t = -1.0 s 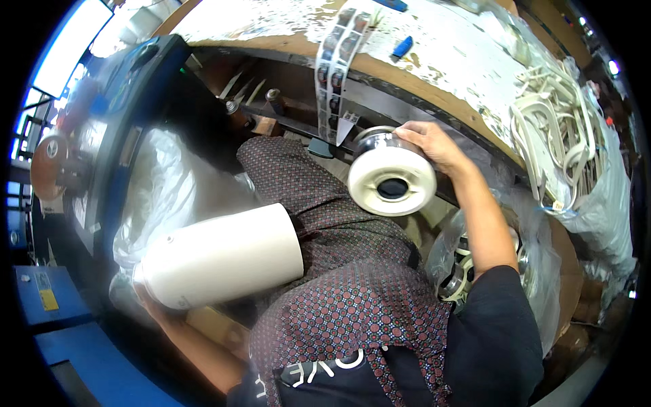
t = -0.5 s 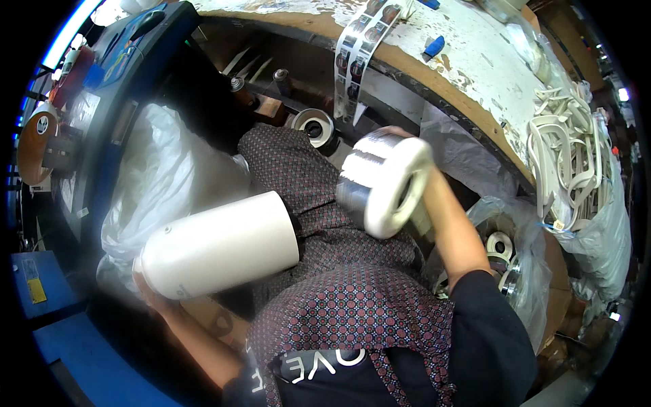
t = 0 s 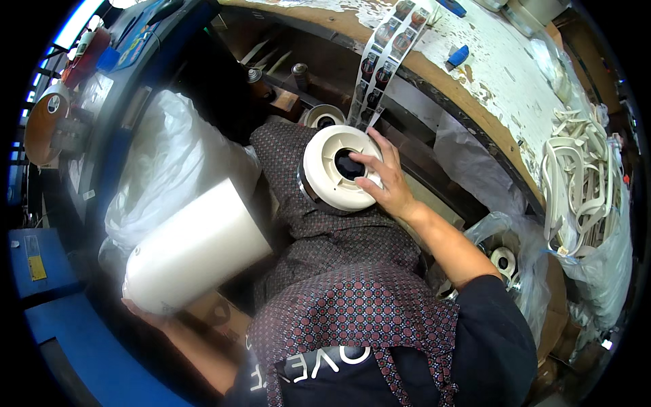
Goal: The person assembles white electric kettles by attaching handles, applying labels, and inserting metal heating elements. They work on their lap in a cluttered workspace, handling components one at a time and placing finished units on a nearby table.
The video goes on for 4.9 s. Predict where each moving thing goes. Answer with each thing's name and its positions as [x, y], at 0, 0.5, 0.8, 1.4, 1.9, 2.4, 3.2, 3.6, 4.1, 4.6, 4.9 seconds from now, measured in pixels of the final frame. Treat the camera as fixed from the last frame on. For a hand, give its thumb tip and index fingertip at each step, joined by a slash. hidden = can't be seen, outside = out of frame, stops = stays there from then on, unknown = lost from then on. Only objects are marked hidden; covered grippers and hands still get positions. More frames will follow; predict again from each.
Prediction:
white kettle body: [197, 250] [217, 234] [219, 246] [222, 227] [198, 247] [205, 252] [201, 221] [192, 240] [188, 226] [226, 190] [237, 197]
white kettle base with chrome band: [339, 170] [305, 144] [240, 225] [222, 200] [244, 198] [253, 214] [250, 154] [258, 164] [263, 181] hidden hidden
white kettle base with chrome band: [324, 118] [324, 118] [324, 118] [324, 118] [324, 118] [324, 118] [324, 118] [324, 118] [324, 118] [324, 129] [296, 102]
left hand: [124, 302]/[129, 275] [151, 293]/[156, 267] [166, 292]/[168, 267] [167, 281]/[170, 259] [163, 284]/[168, 261] [168, 281]/[170, 259] [149, 292]/[152, 269] [138, 317]/[131, 293] [143, 304]/[126, 275] [213, 212]/[197, 211] [238, 213]/[219, 213]
right hand: [353, 190]/[355, 154] [311, 190]/[323, 124] [275, 278]/[251, 228] [272, 276]/[241, 205] [260, 175]/[236, 111] [279, 173]/[236, 115] [269, 199]/[269, 135] [261, 186]/[255, 139] [293, 130]/[293, 122] [334, 143]/[338, 141] [310, 116]/[315, 120]

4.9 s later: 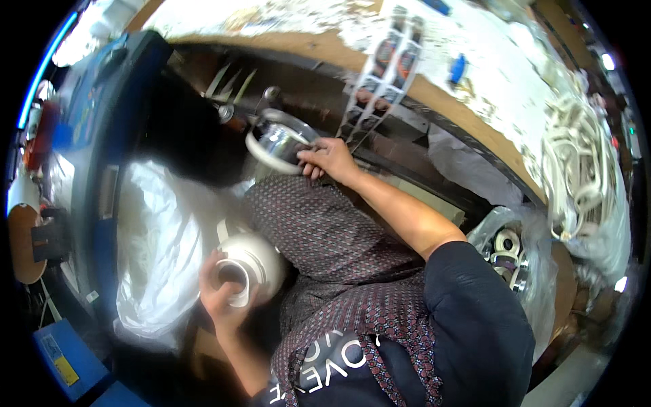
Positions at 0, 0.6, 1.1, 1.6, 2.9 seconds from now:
white kettle body: [249, 269] [286, 324] [307, 333] [316, 356] [260, 342]
white kettle base with chrome band: [282, 142] [523, 94] [536, 98] stops
white curved plastic handle: hidden hidden [574, 106] outside [369, 205]
left hand: [255, 285]/[237, 291] [285, 339]/[255, 350] [307, 339]/[239, 331] [333, 370]/[292, 367] [294, 352]/[242, 350]
right hand: [302, 158]/[307, 159] [532, 115]/[537, 109] [570, 138]/[567, 131] [377, 365]/[361, 348] [349, 182]/[355, 180]

